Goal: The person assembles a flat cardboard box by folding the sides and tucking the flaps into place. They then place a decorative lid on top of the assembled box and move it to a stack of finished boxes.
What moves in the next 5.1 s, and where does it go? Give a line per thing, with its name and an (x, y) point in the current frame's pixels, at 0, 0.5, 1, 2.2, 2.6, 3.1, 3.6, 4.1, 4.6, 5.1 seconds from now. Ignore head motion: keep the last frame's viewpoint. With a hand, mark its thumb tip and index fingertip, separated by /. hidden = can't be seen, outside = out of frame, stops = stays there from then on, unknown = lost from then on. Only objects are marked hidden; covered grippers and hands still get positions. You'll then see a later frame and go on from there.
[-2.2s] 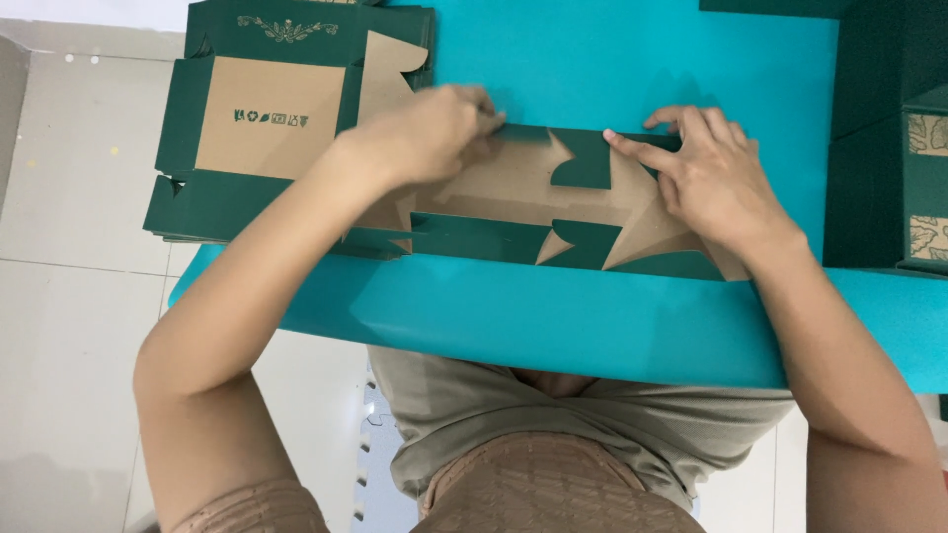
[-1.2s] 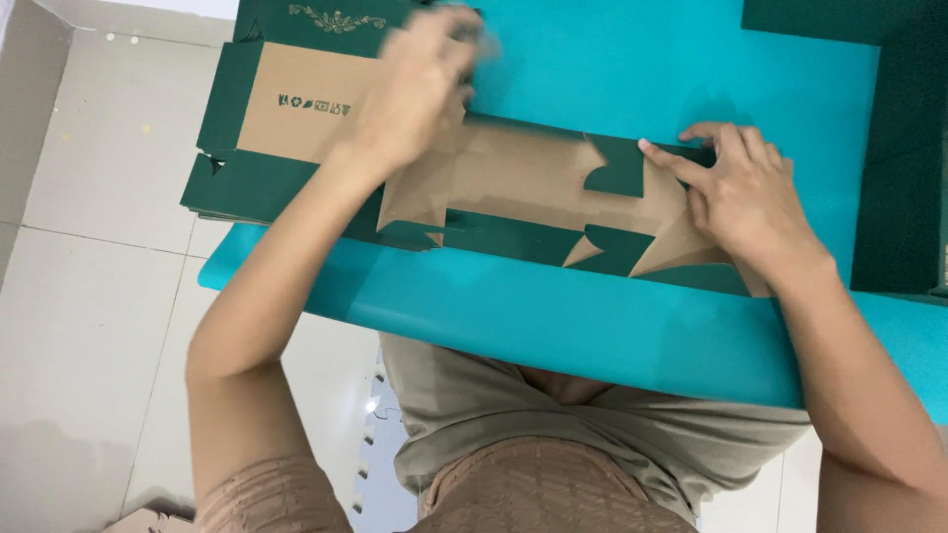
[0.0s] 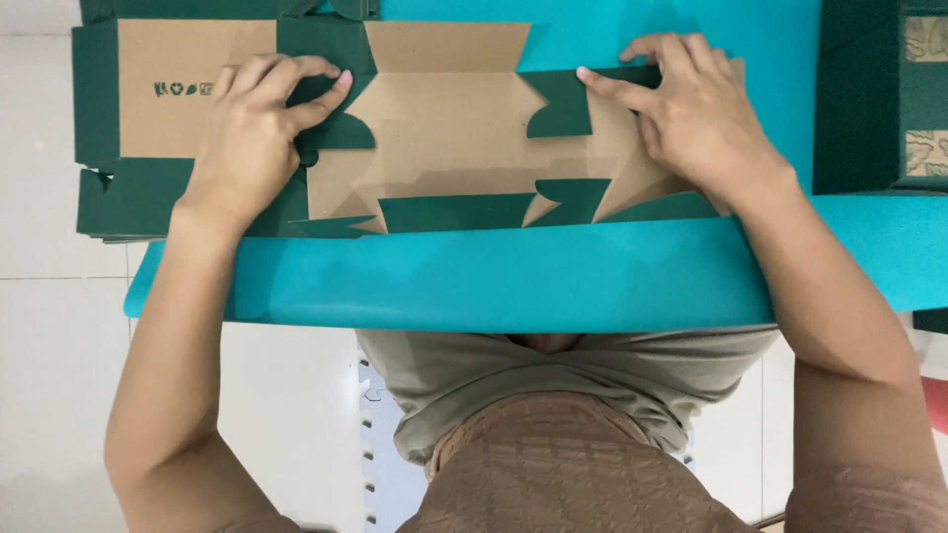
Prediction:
green cardboard box with leaf-patterned lid: (504, 148) (528, 139) (528, 139) (581, 119) (580, 120) (579, 117) (585, 116) (590, 116) (602, 115) (603, 124)
left hand: (286, 113)/(348, 82) (273, 327)/(234, 324) (297, 245)/(266, 215) (444, 219)/(443, 215) (439, 222)/(441, 218) (449, 228)/(464, 217) (429, 215)/(489, 216) (484, 207)/(517, 208) (510, 214)/(507, 218) (503, 209)/(498, 214)
right hand: (635, 90)/(584, 74) (808, 150)/(782, 137) (690, 210)/(690, 190) (544, 194)/(550, 191) (536, 204)/(541, 193) (531, 205)/(536, 196) (540, 199)/(518, 198) (542, 202)/(518, 204) (554, 200)/(534, 171) (678, 200)/(679, 202)

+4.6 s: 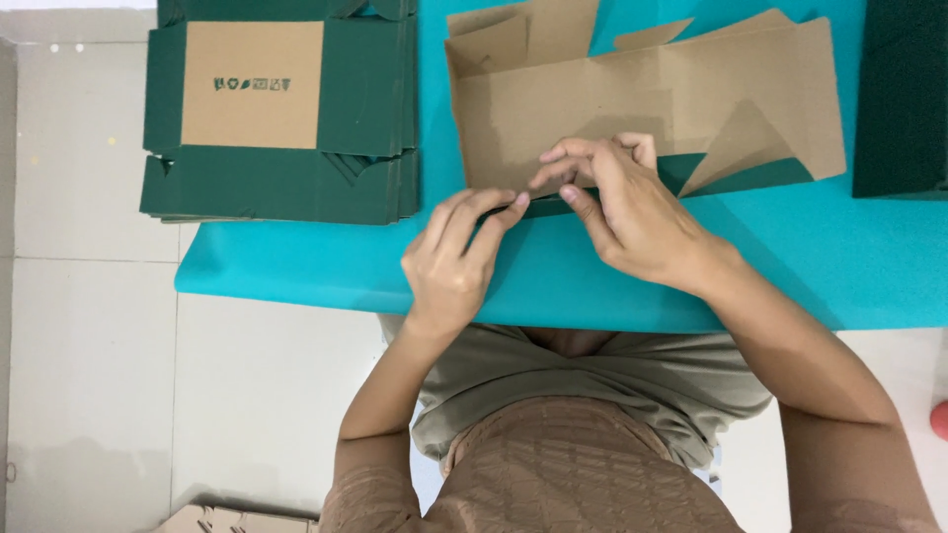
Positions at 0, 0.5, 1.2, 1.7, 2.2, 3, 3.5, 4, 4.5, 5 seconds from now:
green cardboard box with leaf-patterned lid: (615, 107) (618, 118) (631, 124) (632, 121) (632, 125) (602, 115) (596, 102) (622, 123) (611, 105) (570, 92)
left hand: (519, 201)/(517, 205) (514, 197)/(509, 202) (535, 215)/(539, 218) (536, 213)/(539, 219) (538, 214)/(540, 219) (542, 215)/(544, 224) (466, 206)/(464, 163) (525, 241)/(527, 225) (587, 203)/(587, 170) (570, 180)/(541, 189)
right hand: (564, 189)/(546, 162) (693, 195)/(693, 197) (640, 197)/(642, 194) (630, 192)/(618, 193) (623, 196)/(618, 207) (599, 205)/(579, 203) (595, 205)/(632, 190) (703, 48)/(646, 65) (645, 206)/(642, 190) (641, 185)/(649, 181)

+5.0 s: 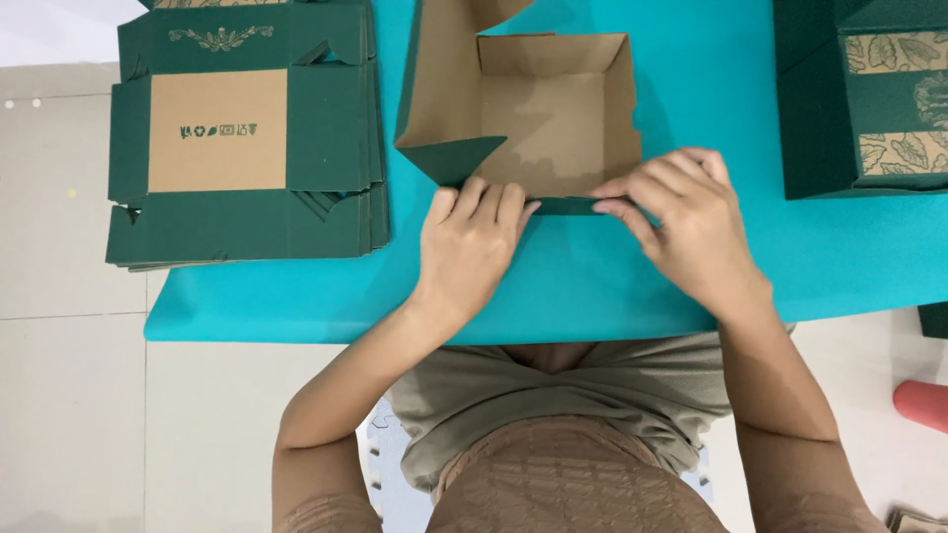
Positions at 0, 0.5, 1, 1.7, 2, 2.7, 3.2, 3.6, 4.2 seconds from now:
green cardboard box with leaf-patterned lid: (526, 121) (526, 128) (527, 127) (533, 133) (530, 127) (527, 129) (506, 130) (522, 131) (538, 134)
left hand: (533, 202)/(507, 211) (533, 192)/(509, 199) (542, 216)/(530, 219) (537, 213)/(536, 216) (535, 211)/(537, 221) (492, 200)/(501, 199) (418, 219)/(431, 217) (478, 228)/(486, 222) (488, 222)/(493, 217)
right hand: (598, 202)/(604, 198) (675, 207)/(682, 209) (622, 204)/(647, 212) (606, 214)/(622, 215) (600, 212)/(598, 221) (578, 208)/(578, 222) (578, 199)/(575, 197) (574, 200)/(579, 201) (560, 215)/(568, 216)

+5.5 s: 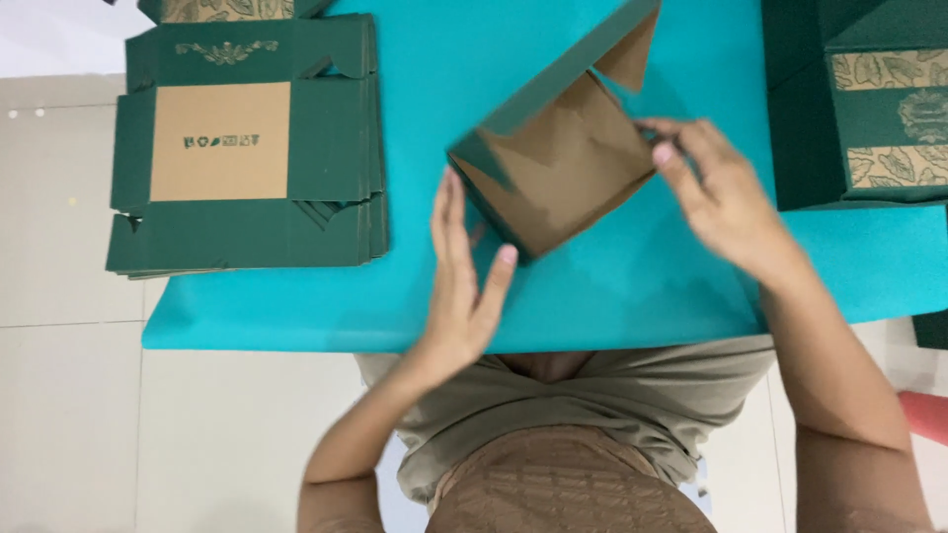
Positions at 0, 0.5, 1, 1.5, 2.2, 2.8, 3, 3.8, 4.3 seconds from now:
green cardboard box with leaf-patterned lid: (560, 155) (546, 138) (551, 145) (550, 146) (551, 158) (552, 153) stops
left hand: (509, 247)/(454, 178) (474, 182)/(406, 92) (422, 109)/(450, 64) (448, 195)/(457, 136) (464, 204)/(463, 151) (476, 213)/(480, 156) (478, 217)/(483, 159) (490, 222)/(479, 150) (454, 190)/(476, 146)
right hand: (661, 153)/(642, 124) (683, 171)/(710, 94) (711, 102)/(684, 78) (657, 175)/(650, 146) (635, 198)/(641, 167) (625, 223)/(618, 167) (622, 225)/(614, 171) (642, 216)/(620, 164) (649, 216)/(621, 164)

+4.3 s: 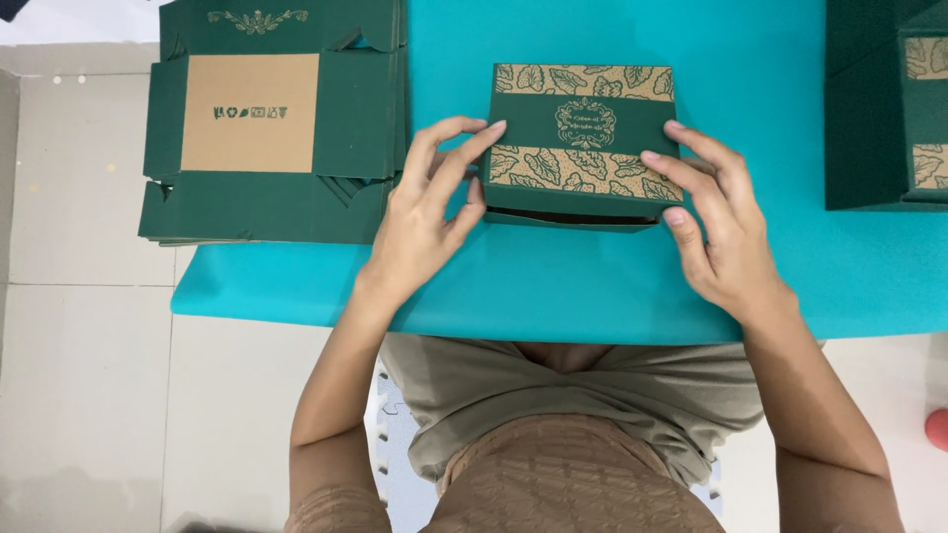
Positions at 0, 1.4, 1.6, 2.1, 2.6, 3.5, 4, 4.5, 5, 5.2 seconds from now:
green cardboard box with leaf-patterned lid: (582, 138) (581, 130) (581, 130) (591, 130) (598, 130) (590, 140) (587, 138) (602, 141) (593, 141) (677, 124)
left hand: (475, 178)/(499, 133) (500, 179)/(491, 111) (489, 177)/(490, 116) (522, 194)/(505, 121) (538, 219)/(526, 142) (570, 151)/(579, 68) (568, 151)/(572, 69) (498, 223)/(456, 151) (524, 240)/(487, 184) (590, 256)/(555, 178)
right hand: (677, 213)/(651, 157) (691, 198)/(666, 144) (687, 200)/(658, 153) (668, 199)/(653, 148) (673, 202)/(653, 161) (604, 178)/(617, 88) (599, 165)/(611, 78) (663, 241)/(708, 165) (645, 239)/(691, 165) (739, 227)/(810, 149)

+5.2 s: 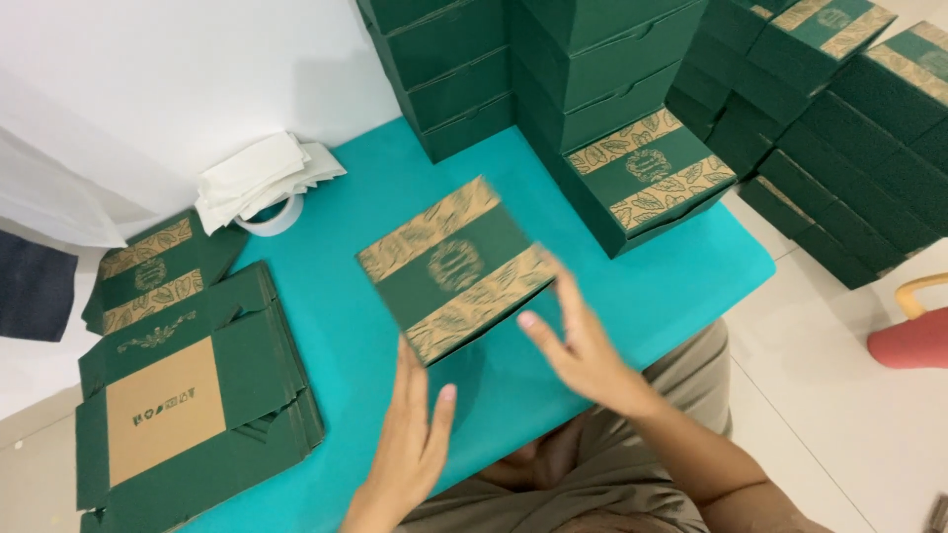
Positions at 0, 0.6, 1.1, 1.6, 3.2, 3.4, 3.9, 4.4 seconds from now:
green cardboard box with leaf-patterned lid: (456, 271) (685, 137) (668, 144) (669, 136) hidden hidden hidden hidden
flat green and tan box blank: (166, 404) (166, 404) (166, 404) (166, 404) (166, 404) (166, 404) (140, 434) (137, 435)
left hand: (451, 382)/(410, 337) (670, 260)/(633, 192) (651, 264)/(617, 199) (651, 279)/(595, 234) (256, 441)/(262, 428) (252, 498)/(245, 461) (259, 508)/(248, 449) (209, 511)/(188, 439)
right hand: (522, 315)/(538, 247) (762, 172)/(776, 126) (738, 169)/(749, 129) (692, 220)/(760, 164) (578, 328)/(574, 312) (486, 410)/(463, 362) (450, 434)/(429, 376) (452, 433)/(428, 377)

